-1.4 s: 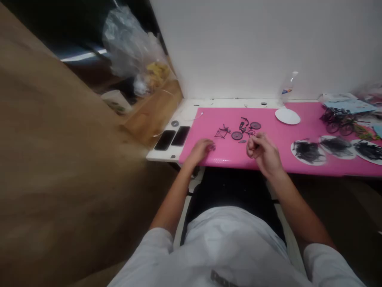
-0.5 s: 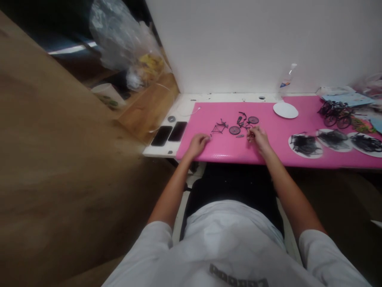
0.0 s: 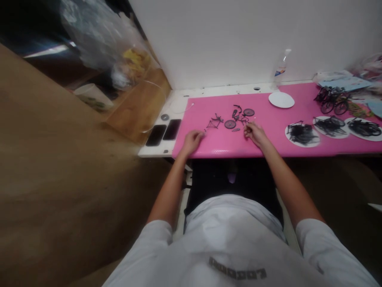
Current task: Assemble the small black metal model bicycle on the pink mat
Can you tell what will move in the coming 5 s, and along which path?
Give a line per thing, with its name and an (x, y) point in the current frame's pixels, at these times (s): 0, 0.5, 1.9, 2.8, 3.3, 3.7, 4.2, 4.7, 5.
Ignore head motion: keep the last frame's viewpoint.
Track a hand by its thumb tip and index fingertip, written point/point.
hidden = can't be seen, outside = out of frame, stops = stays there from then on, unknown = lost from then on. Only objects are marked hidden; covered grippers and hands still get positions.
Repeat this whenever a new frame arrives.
small dark screwdriver: (247, 130) (247, 130) (247, 130) (248, 130) (248, 130) (245, 131) (232, 133) (244, 128) (245, 127)
left hand: (203, 133)/(204, 135) (203, 133)/(204, 135) (203, 133)/(205, 135) (203, 132)/(205, 135) (203, 132)/(204, 133) (204, 134)/(206, 132) (221, 139)/(225, 137) (212, 127)/(211, 121) (219, 122)/(218, 113)
right hand: (245, 123)/(248, 126) (244, 123)/(249, 126) (243, 123)/(249, 125) (244, 122)/(249, 125) (244, 123)/(249, 125) (240, 125)/(249, 126) (221, 141)/(234, 135) (233, 129)/(246, 127) (235, 128)/(246, 127)

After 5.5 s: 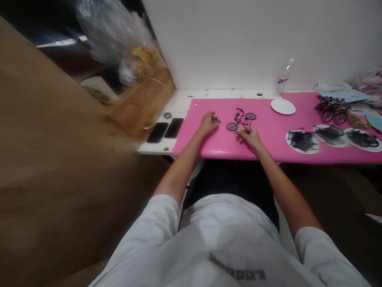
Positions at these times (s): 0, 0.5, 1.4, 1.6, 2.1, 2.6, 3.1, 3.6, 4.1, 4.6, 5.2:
black model bicycle frame: (215, 120) (215, 121) (213, 130) (213, 131) (221, 135) (219, 134) (219, 134) (224, 137) stops
small dark screwdriver: (247, 131) (246, 130) (249, 128) (253, 125) (248, 133) (246, 130) (245, 131) (241, 132) (240, 131) (240, 130) (238, 133)
left hand: (216, 124)/(216, 114) (218, 125)/(214, 116) (216, 123)/(204, 116) (214, 122)/(207, 117) (225, 129)/(218, 121) (222, 127)/(216, 120) (223, 128)/(217, 119) (226, 130)/(219, 125) (229, 131)/(220, 126) (228, 132)/(219, 126) (227, 134)/(222, 125)
right hand: (236, 131)/(247, 131) (236, 130)/(247, 131) (240, 127)/(250, 129) (243, 122)/(255, 125) (237, 126)/(251, 126) (236, 126)/(249, 127) (235, 128)/(246, 127) (232, 129)/(233, 124) (235, 129)/(235, 124) (234, 130)/(235, 125) (234, 132)/(233, 128)

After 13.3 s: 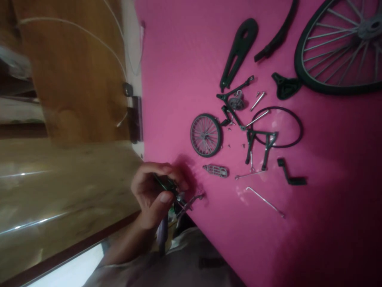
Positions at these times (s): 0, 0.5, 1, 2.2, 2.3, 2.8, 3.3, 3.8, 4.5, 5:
black model bicycle frame: (174, 195) (172, 196) (157, 174) (157, 174) (157, 174) (157, 174) (156, 172) (157, 129) (140, 94) (155, 108)
small dark screwdriver: hidden hidden hidden outside outside outside (164, 148) (111, 73) hidden (212, 52)
left hand: (171, 197)/(167, 175) (171, 195)/(164, 168) (155, 141)/(152, 121) (142, 127)/(141, 108) (144, 127)/(144, 105) (142, 54)/(161, 44) (157, 29)/(176, 31) (142, 12)/(170, 25) (128, 32)/(171, 47) (139, 52)/(173, 62)

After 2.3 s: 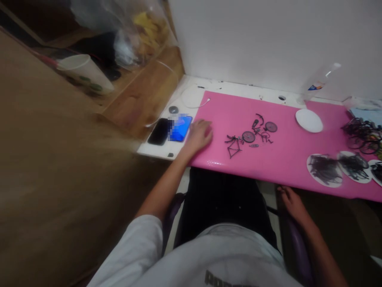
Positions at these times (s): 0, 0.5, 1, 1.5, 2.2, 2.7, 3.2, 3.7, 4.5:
black model bicycle frame: (233, 146) (233, 146) (232, 146) (233, 132) (240, 122) (239, 126) (237, 119) (242, 114) (240, 114)
small dark screwdriver: (283, 191) (270, 157) (247, 134) (246, 118) (258, 119) stops
left hand: (211, 132)/(212, 124) (236, 115)/(237, 115) (234, 111)/(234, 113) (232, 107)/(233, 111) (244, 113)/(242, 117) (244, 116)/(242, 119) (241, 110)/(239, 111) (245, 116)/(243, 113) (242, 116)/(241, 114)
right hand: (280, 192)/(278, 190) (266, 158)/(269, 159) (239, 141)/(240, 138) (236, 123)/(246, 121) (249, 119)/(258, 122) (250, 123)/(257, 124) (249, 116)/(254, 122) (248, 115)/(252, 117) (250, 115)/(251, 117)

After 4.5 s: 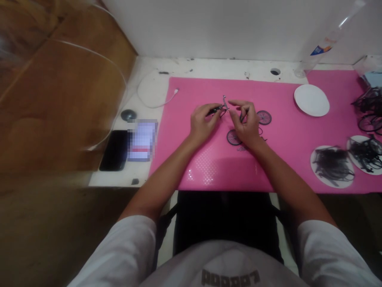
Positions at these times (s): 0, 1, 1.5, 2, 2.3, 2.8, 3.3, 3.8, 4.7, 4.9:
black model bicycle frame: (218, 110) (216, 105) (215, 104) (210, 106) (204, 101) (214, 102) (213, 109) (213, 110) (216, 114) (215, 114)
spoked model bicycle wheel: (235, 137) (235, 137) (235, 137) (235, 136) (232, 130) (232, 127) (223, 112) (226, 112) (223, 114) (224, 113)
left hand: (222, 110)/(221, 107) (206, 97)/(209, 100) (204, 99)/(207, 93) (196, 91)/(209, 92) (196, 90)/(206, 88) (221, 108)/(218, 99) (219, 110)/(220, 107) (219, 111)/(219, 108) (223, 114)/(223, 113) (223, 113)/(223, 112)
right hand: (231, 110)/(235, 111) (251, 104)/(254, 107) (251, 104)/(252, 107) (236, 137)/(235, 128) (231, 132)/(232, 121) (229, 130)/(232, 121) (230, 115)/(226, 112) (233, 113)/(230, 111) (230, 114)/(226, 112) (232, 113)/(227, 112)

